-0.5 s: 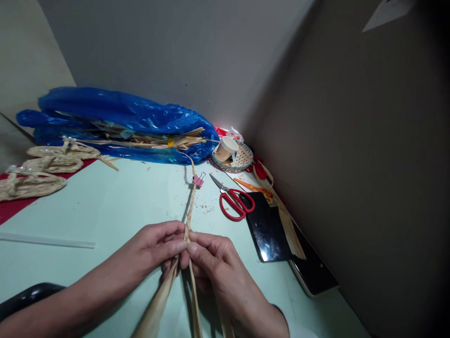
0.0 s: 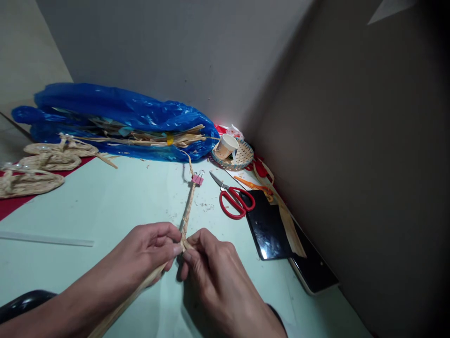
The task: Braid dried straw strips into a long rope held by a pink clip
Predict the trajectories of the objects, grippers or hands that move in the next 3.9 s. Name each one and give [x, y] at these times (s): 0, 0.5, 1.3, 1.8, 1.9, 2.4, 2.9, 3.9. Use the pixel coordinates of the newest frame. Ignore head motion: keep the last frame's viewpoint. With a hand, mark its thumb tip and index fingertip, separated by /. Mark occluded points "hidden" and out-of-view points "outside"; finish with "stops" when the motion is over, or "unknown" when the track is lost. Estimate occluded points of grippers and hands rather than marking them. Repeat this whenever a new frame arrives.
left hand: [193, 245]/[181, 251] [197, 238]/[173, 251] [192, 249]/[177, 259] [192, 250]/[182, 264] [186, 248]/[174, 270] [174, 261]/[173, 283] [172, 247]/[180, 260] [191, 249]/[169, 273]
right hand: [188, 248]/[186, 267] [193, 254]/[191, 268] [168, 283]/[172, 286] [180, 245]/[181, 266] [180, 245]/[183, 263] [183, 245]/[177, 262] [171, 248]/[183, 259] [185, 272]/[189, 292]

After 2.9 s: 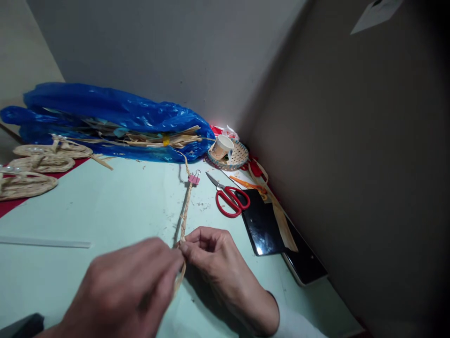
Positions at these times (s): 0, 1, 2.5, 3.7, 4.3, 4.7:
left hand: [170, 246]/[178, 258] [188, 247]/[167, 271] [183, 256]/[171, 278] [176, 266]/[181, 282] [185, 257]/[170, 269] [185, 258]/[164, 271]
right hand: [169, 246]/[181, 257] [183, 269]/[187, 288] [176, 256]/[182, 262] [164, 258]/[185, 260] [183, 260]/[183, 274] [177, 271]/[182, 286]

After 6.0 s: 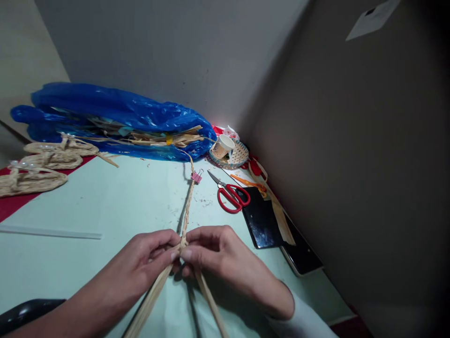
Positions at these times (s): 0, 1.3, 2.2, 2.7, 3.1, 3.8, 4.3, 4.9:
left hand: [195, 256]/[181, 268] [170, 299]/[193, 286] [189, 251]/[174, 265] [188, 255]/[175, 275] unknown
right hand: [178, 249]/[174, 265] [178, 250]/[187, 258] [187, 252]/[180, 264] [193, 259]/[191, 272] [195, 262]/[182, 284] [187, 250]/[185, 269] [184, 253]/[185, 275] [191, 256]/[201, 283]

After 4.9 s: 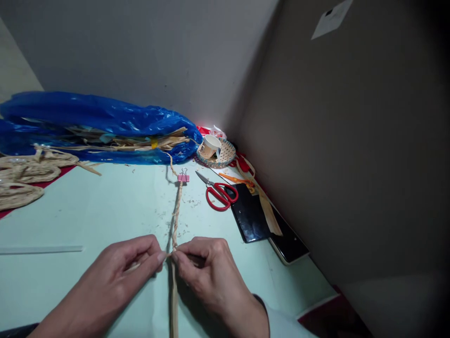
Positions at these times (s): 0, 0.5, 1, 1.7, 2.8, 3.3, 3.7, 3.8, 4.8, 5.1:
braided straw rope: [176, 226] [173, 228] [174, 228] [177, 226] [176, 227] [176, 224] [176, 220] [176, 219] [177, 209] [177, 215]
wide dried husk piece: [270, 216] [270, 216] [270, 216] [270, 216] [270, 216] [270, 216] [263, 195] [264, 195] [186, 286] [180, 289]
right hand: [177, 257]/[187, 282] [168, 252]/[183, 282] [168, 254]/[181, 284] [180, 256]/[171, 277] [183, 263]/[178, 278] [175, 271]/[179, 276] [265, 202]/[265, 202] [267, 203]/[265, 203] [159, 288]/[187, 282] [152, 269]/[169, 278]

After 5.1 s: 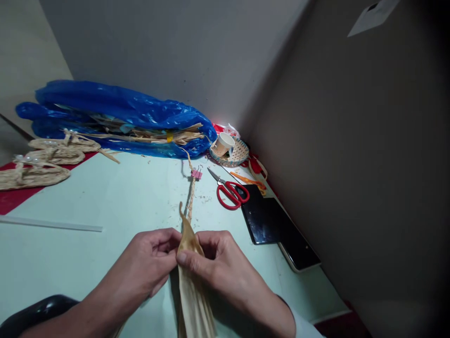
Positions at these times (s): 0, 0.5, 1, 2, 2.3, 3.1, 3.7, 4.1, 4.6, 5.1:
braided straw rope: [191, 208] [192, 215] [192, 212] [190, 222] stops
wide dried husk piece: [193, 280] [192, 287] [190, 288] [208, 284] [347, 258] [253, 230] stops
narrow dried husk strip: hidden hidden hidden hidden [180, 308] [203, 295] [178, 297] [179, 298] [202, 300] [189, 249]
left hand: [192, 259]/[189, 255] [196, 254]/[188, 256] [197, 260]/[186, 253] [195, 257]/[189, 256] [195, 257]/[183, 259] [197, 251]/[189, 254] [195, 258]/[191, 257] [196, 258]/[188, 251] [194, 258]/[186, 255] [194, 264]/[190, 257]
right hand: [169, 256]/[181, 268] [186, 259]/[202, 265] [189, 255]/[201, 268] [204, 265]/[214, 268] [327, 207]/[328, 221] [210, 239]/[218, 251] [190, 255]/[189, 269] [183, 245]/[189, 251] [189, 248]/[190, 242] [194, 262]/[184, 263]

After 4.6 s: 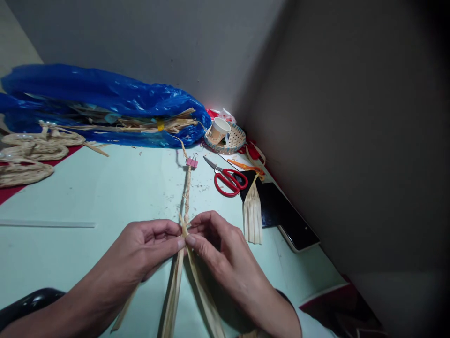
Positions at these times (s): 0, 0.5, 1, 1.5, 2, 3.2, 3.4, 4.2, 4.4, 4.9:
braided straw rope: [186, 209] [187, 210] [191, 213] [190, 212] [187, 213] [186, 211] [184, 213] [191, 216] stops
narrow dried husk strip: [202, 286] [187, 239] hidden hidden hidden [179, 313] [178, 321] [199, 323] [205, 323] hidden
left hand: [193, 246]/[184, 245] [193, 253]/[188, 246] [196, 245]/[190, 249] [193, 239]/[193, 245] [194, 238]/[189, 248] [190, 245]/[191, 247] [190, 248]/[188, 248] [183, 286]/[198, 288] [189, 239]/[188, 236] [201, 247]/[189, 248]
right hand: [186, 238]/[188, 231] [193, 251]/[183, 253] [200, 251]/[189, 265] [172, 259]/[174, 254] [164, 272]/[167, 270] [183, 236]/[182, 264] [181, 237]/[171, 256] [186, 242]/[178, 250] [189, 239]/[188, 259] [189, 242]/[188, 249]

